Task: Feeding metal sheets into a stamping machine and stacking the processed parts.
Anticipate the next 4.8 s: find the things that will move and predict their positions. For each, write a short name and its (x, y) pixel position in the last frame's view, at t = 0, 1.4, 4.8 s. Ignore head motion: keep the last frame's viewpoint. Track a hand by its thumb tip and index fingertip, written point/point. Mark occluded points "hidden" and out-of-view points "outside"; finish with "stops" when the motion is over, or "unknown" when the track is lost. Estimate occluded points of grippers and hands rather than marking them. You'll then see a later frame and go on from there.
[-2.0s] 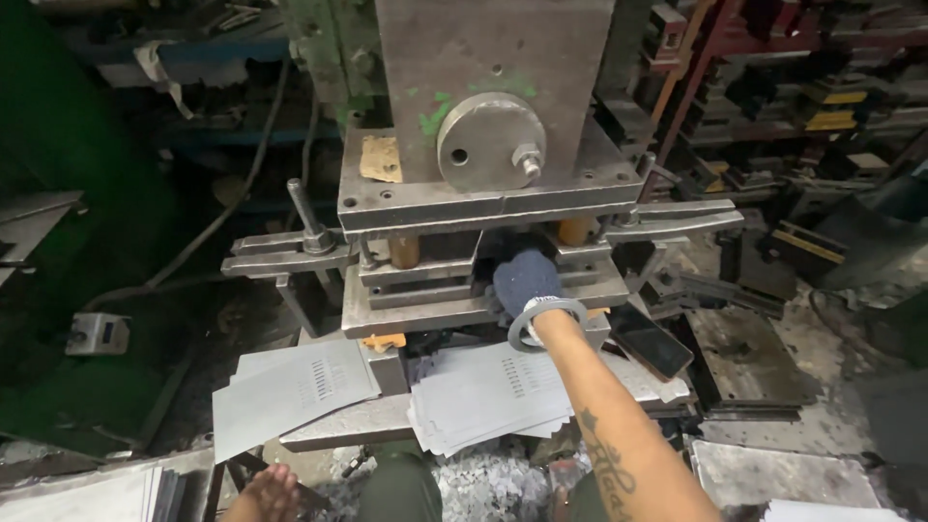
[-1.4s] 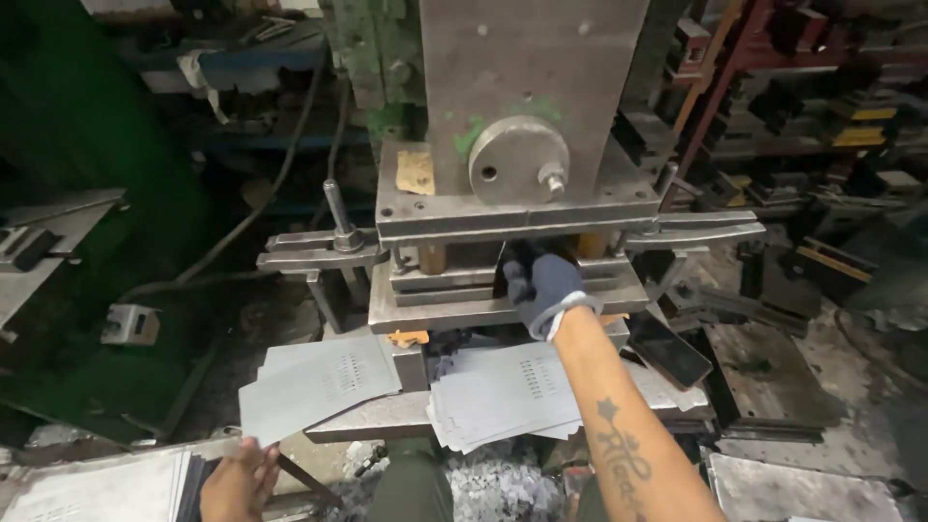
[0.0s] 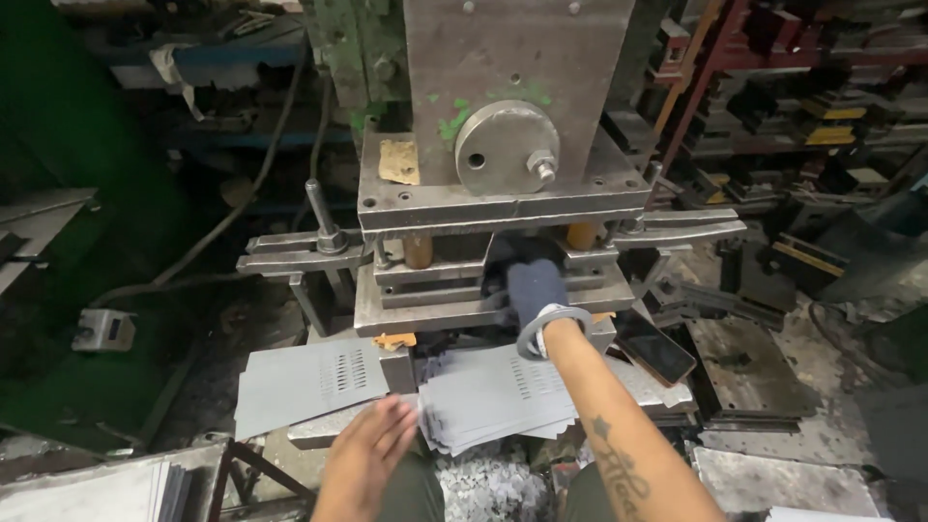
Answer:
left hand: (376, 409)/(396, 402) (395, 486)/(403, 481) (192, 465)/(207, 470)

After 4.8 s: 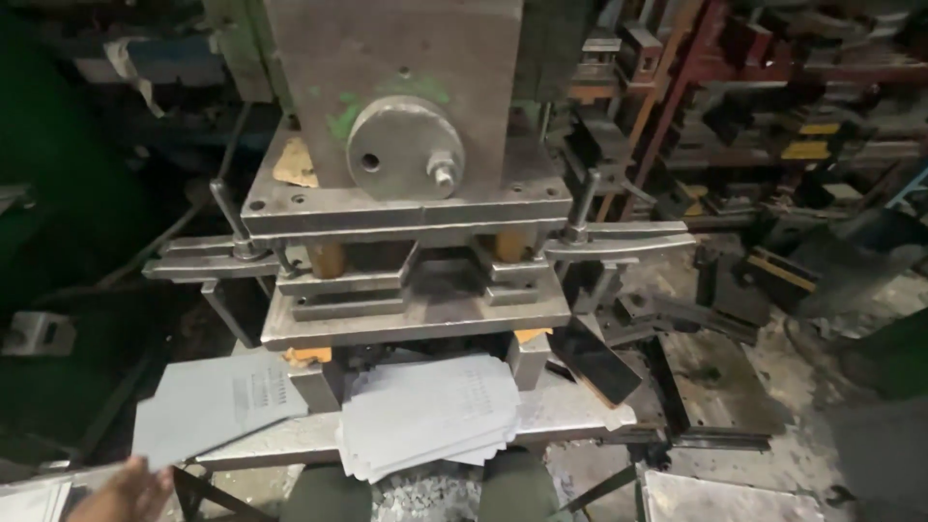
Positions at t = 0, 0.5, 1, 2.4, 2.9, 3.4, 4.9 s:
grey slotted metal sheet: (218, 410) (211, 437) (434, 337) (454, 276) (449, 270) (446, 283) (442, 400)
grey slotted metal sheet: hidden (192, 376) (192, 376) hidden hidden (205, 412) (441, 265)
left hand: (132, 451)/(149, 457) (142, 497)/(161, 484) (320, 363)/(345, 365) unknown

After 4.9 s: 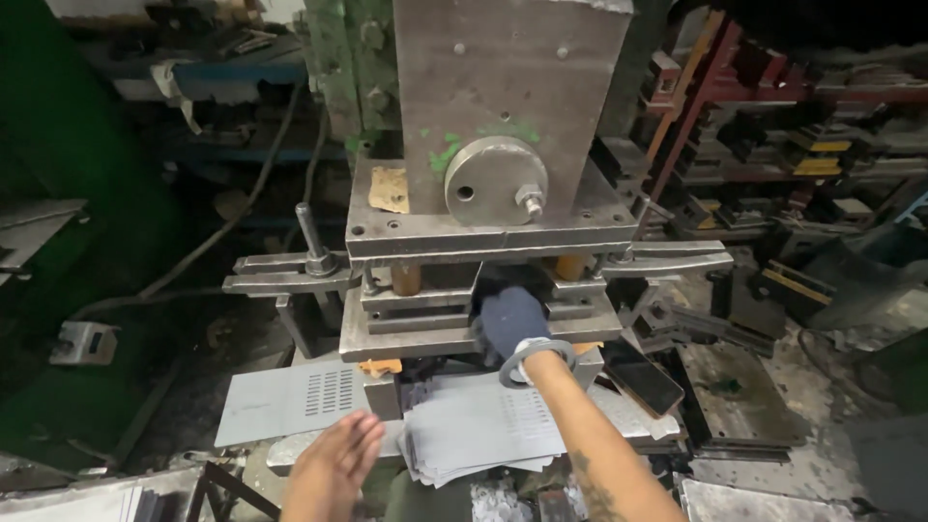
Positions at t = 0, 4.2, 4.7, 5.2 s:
grey slotted metal sheet: hidden (469, 349) (487, 287) (487, 290)
left hand: (342, 420)/(361, 414) (376, 378)/(397, 381) (370, 416)/(391, 414) (197, 460)/(205, 474)
right hand: (492, 317)/(499, 319) (482, 451)/(470, 463) (505, 309)/(512, 317) (503, 314)/(508, 317)

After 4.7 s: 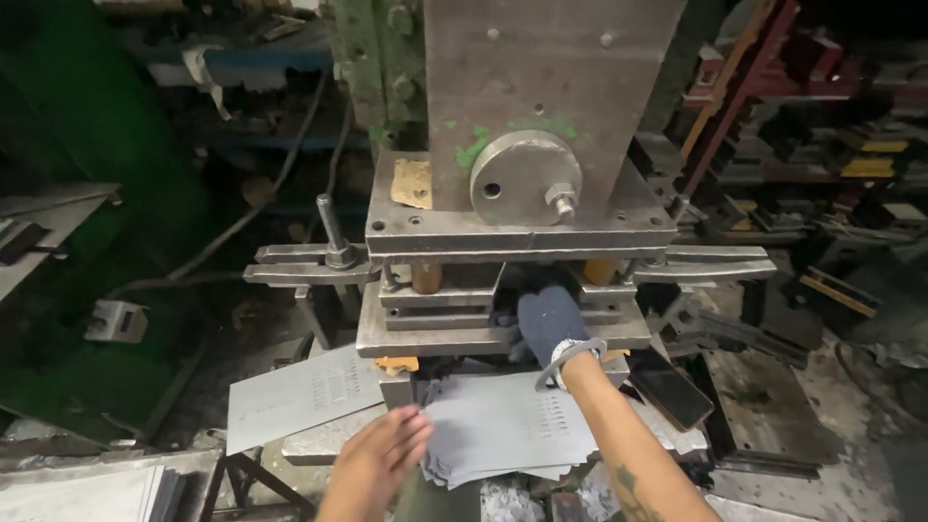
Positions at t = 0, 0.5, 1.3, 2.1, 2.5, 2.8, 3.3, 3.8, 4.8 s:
grey slotted metal sheet: (515, 287) (515, 290) (516, 306) (508, 417) (504, 429) (504, 429) (504, 429) (504, 429) hidden
grey slotted metal sheet: (304, 397) (305, 402) (288, 423) (329, 414) (524, 323) (514, 288) (511, 289) (509, 306) (492, 431)
grey slotted metal sheet: hidden hidden hidden hidden (308, 399) (308, 399) (308, 399) (303, 404) (516, 345)
left hand: (392, 413)/(412, 411) (221, 443)/(229, 456) (200, 467)/(214, 478) (223, 466)/(237, 463) (426, 339)/(444, 342) (403, 389)/(428, 390) (255, 503)/(280, 498) (230, 444)/(238, 454) (418, 367)/(437, 365)
right hand: (531, 310)/(537, 317) (528, 315)/(534, 318) (540, 297)/(526, 305) (547, 447)/(533, 470) (526, 347)/(511, 358) (525, 303)/(528, 317) (530, 305)/(527, 318) (531, 294)/(519, 284) (525, 392)/(510, 401)

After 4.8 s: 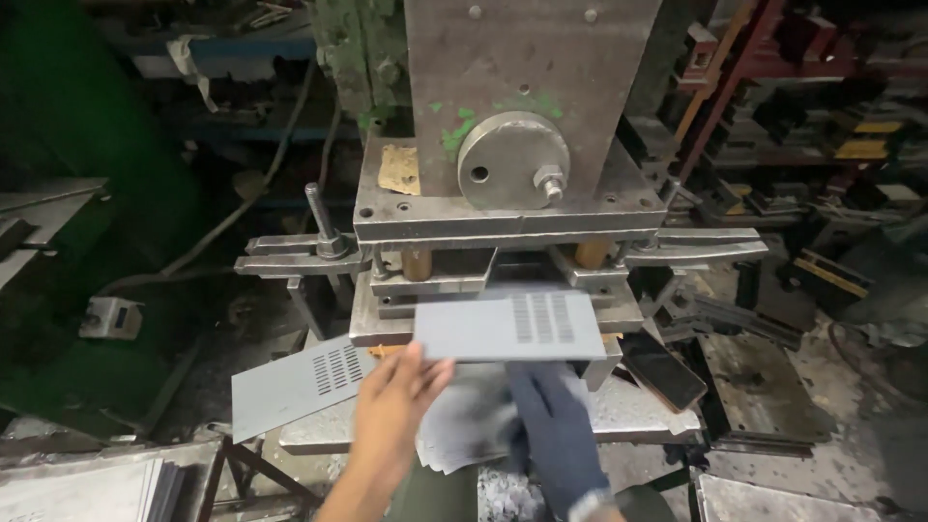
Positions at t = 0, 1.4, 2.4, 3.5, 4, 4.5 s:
grey slotted metal sheet: (508, 326) (507, 279) (508, 412) stops
grey slotted metal sheet: (302, 386) (312, 383) (295, 406) (302, 417) (303, 420) (385, 378)
left hand: (413, 352)/(432, 351) (236, 421)/(244, 437) (216, 457)/(228, 475) (233, 486)/(250, 485) (276, 486)/(275, 479) (301, 455)/(307, 457)
right hand: (518, 374)/(504, 383) (529, 283)/(525, 268) (539, 452)/(528, 478) (526, 499)/(528, 498) unknown

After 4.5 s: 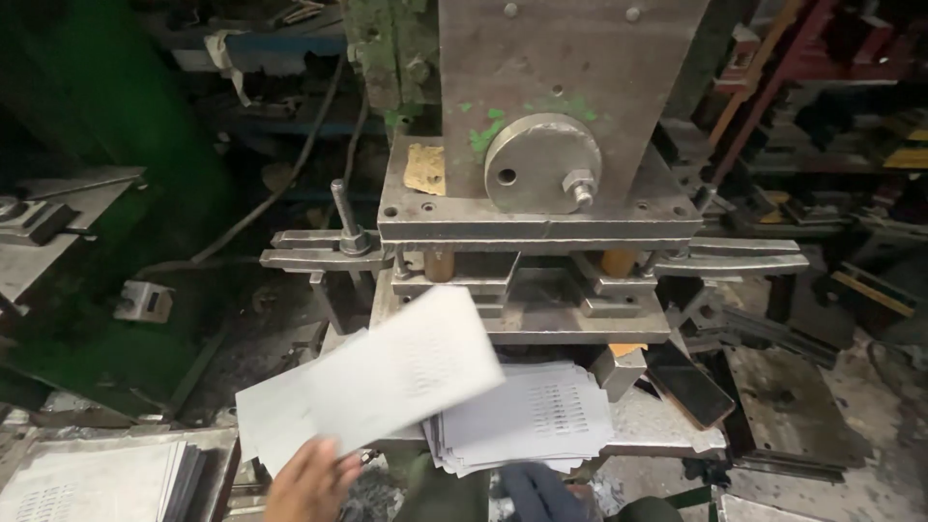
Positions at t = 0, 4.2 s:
grey slotted metal sheet: (276, 410) (442, 378)
left hand: (319, 442)/(324, 444) (340, 419)/(352, 420)
right hand: (516, 495)/(515, 478) (567, 452)/(551, 450)

